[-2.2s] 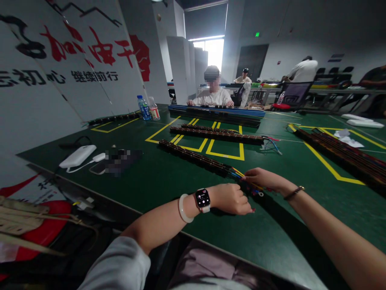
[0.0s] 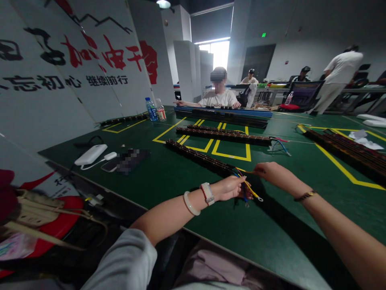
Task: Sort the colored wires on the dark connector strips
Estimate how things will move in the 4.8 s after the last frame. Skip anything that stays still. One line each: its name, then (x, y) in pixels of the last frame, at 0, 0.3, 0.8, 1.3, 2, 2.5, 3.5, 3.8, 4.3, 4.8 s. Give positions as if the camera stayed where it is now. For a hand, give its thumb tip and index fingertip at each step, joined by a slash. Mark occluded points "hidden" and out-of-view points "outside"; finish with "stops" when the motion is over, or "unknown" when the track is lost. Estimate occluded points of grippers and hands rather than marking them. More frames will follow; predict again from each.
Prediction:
green wire with yellow tip: (249, 187) (246, 183) (248, 183) (241, 163) (216, 157) (221, 157) (221, 157) (221, 157) (246, 178) hidden
blue wire with ring terminal: (245, 194) (239, 191) (239, 191) (243, 191) (242, 193) (242, 196) (243, 202) (245, 197) (245, 195) (258, 196)
right hand: (256, 171)/(255, 173) (252, 167)/(252, 169) (250, 187)/(244, 184) (241, 160)/(242, 165) (217, 158)/(215, 157) (238, 163)/(234, 155) (240, 172)/(233, 165) (267, 164)/(259, 162) (245, 187)/(247, 176) (248, 183)/(251, 177)

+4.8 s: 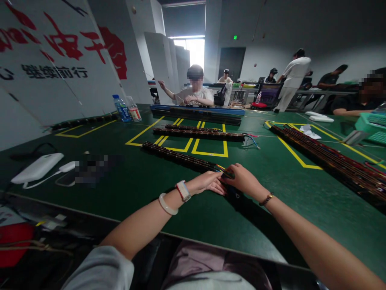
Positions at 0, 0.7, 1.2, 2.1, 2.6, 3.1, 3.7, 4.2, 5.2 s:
green wire with yellow tip: hidden hidden (229, 178) (229, 178) (233, 180) (211, 155) (202, 157) (202, 157) hidden
yellow wire with red tip: (223, 169) (221, 168) (226, 167) (233, 162) (233, 162) (233, 162) (233, 162) (234, 163) (232, 175)
blue wire with ring terminal: (232, 189) (229, 188) (227, 187) (224, 183) (225, 184) (227, 183) (222, 187) (223, 168) (223, 192)
left hand: (223, 172)/(225, 183) (228, 170)/(231, 173) (226, 172)/(229, 176) (226, 171)/(229, 176) (227, 172)/(229, 175) (227, 176)/(231, 178) (228, 173)/(230, 181) (225, 176)/(219, 180) (232, 185)/(226, 193)
right hand: (225, 178)/(227, 173) (226, 179)/(224, 171) (237, 168)/(232, 168) (238, 182)/(230, 176) (232, 180)/(225, 179) (207, 155)/(206, 153) (225, 158)/(220, 154) (244, 171)/(238, 167) (221, 167)/(219, 159)

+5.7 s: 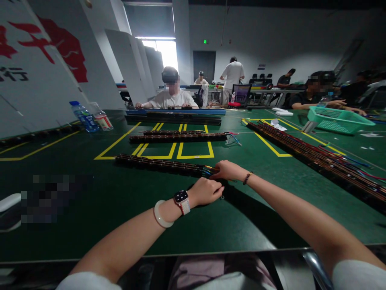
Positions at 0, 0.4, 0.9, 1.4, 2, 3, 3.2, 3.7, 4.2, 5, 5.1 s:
green wire with yellow tip: hidden hidden hidden hidden (217, 177) (216, 177) (218, 177) (218, 176) (195, 157) (188, 163) (188, 163)
yellow wire with red tip: (211, 168) (210, 164) (208, 166) (207, 168) (217, 167) (215, 163) (218, 162) stops
blue wire with ring terminal: (207, 172) (223, 181) hidden hidden (217, 181) (217, 182) (218, 184) (215, 182) (217, 183) (214, 183) (213, 186)
left hand: (224, 189)/(218, 195) (213, 167)/(219, 179) (214, 167)/(219, 173) (213, 169)/(217, 174) (212, 171)/(217, 174) (211, 169)/(216, 174) (212, 169)/(218, 175) (212, 169)/(219, 175) (216, 176)/(219, 177) stops
right hand: (211, 177)/(217, 174) (214, 170)/(215, 174) (216, 173)/(213, 174) (212, 184)/(210, 177) (223, 171)/(221, 170) (221, 168)/(218, 161) (224, 180)/(217, 176) (220, 177)/(214, 178) (194, 158)/(192, 157) (190, 159)/(188, 155) (203, 158)/(199, 155)

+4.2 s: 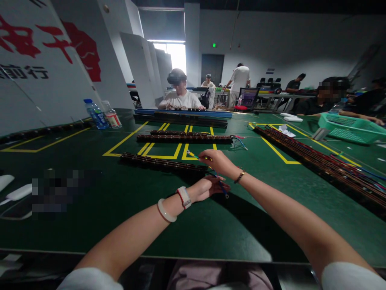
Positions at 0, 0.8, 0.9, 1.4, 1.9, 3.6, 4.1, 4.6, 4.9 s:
green wire with yellow tip: (201, 160) (194, 164) stops
yellow wire with red tip: (227, 166) (227, 166) (227, 166) (228, 163) (216, 166) (224, 166) (224, 166) (224, 166) (215, 166)
blue wire with ring terminal: (223, 187) (219, 187) (218, 190) (214, 172) (213, 175) (218, 180) (220, 181) stops
left hand: (222, 180)/(225, 181) (222, 178)/(223, 180) (222, 177)/(223, 182) (216, 180)/(213, 185) (229, 188)/(224, 194) (218, 172)/(223, 176) (219, 171)/(223, 176) (220, 172)/(223, 176) (222, 174)/(224, 176)
right hand: (200, 160)/(198, 159) (197, 161)/(194, 157) (209, 161)/(205, 158) (236, 168)/(232, 166) (219, 179)/(217, 161) unknown

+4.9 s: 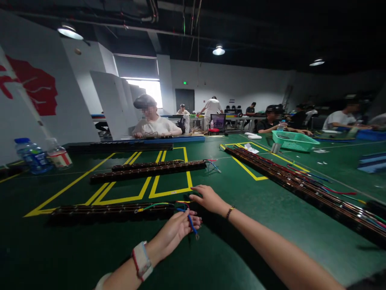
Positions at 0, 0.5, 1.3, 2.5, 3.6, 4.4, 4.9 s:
green wire with yellow tip: (158, 205) (158, 205) (158, 205) (190, 202) hidden (192, 215) (190, 218)
yellow wire with red tip: (185, 201) (183, 203) (179, 203) (179, 203) (178, 209) (188, 207) (186, 200)
blue wire with ring terminal: (191, 222) (192, 221) (195, 217) (190, 223) hidden (190, 229) (186, 228)
right hand: (189, 197)/(189, 190) (186, 216)/(190, 215) (181, 197)/(177, 195) (190, 205)/(188, 205) (192, 224)/(189, 221) (201, 204)/(203, 206) (197, 196)/(195, 192)

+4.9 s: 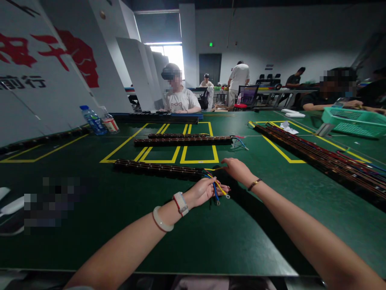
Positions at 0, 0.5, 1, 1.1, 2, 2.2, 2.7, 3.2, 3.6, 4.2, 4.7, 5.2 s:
green wire with yellow tip: (218, 184) (221, 184) (214, 165) (207, 163) (190, 167) (190, 167) (190, 167) (190, 167) (199, 160) (216, 179) (216, 179) hidden
yellow wire with red tip: (216, 169) (217, 173) (217, 173) (217, 173) (217, 173) (217, 173) (222, 175) (224, 176) (229, 176) (226, 179) (224, 179) (218, 176)
blue wire with ring terminal: (215, 191) (216, 191) (217, 191) (218, 192) (214, 191) (209, 193) (211, 181) (215, 196) (216, 195) (218, 194) (221, 193) (221, 195)
left hand: (217, 178)/(221, 183) (215, 177)/(221, 179) (214, 178)/(223, 182) (216, 183)/(223, 183) (217, 182)/(224, 189) (218, 182)/(221, 198) (216, 190)/(211, 195) (217, 182)/(208, 186) (218, 184)/(204, 168) (221, 189)/(215, 189) (220, 182)/(221, 183) (220, 181)/(225, 182)
right hand: (224, 168)/(222, 164) (227, 189)/(221, 187) (216, 166)/(213, 165) (207, 163)/(206, 161) (228, 163)/(223, 161) (234, 170)/(229, 168) (230, 176)/(225, 173) (230, 175)/(227, 173) (230, 173)/(227, 174) (226, 182)/(226, 182) (225, 186)/(225, 183) (228, 183)/(226, 184)

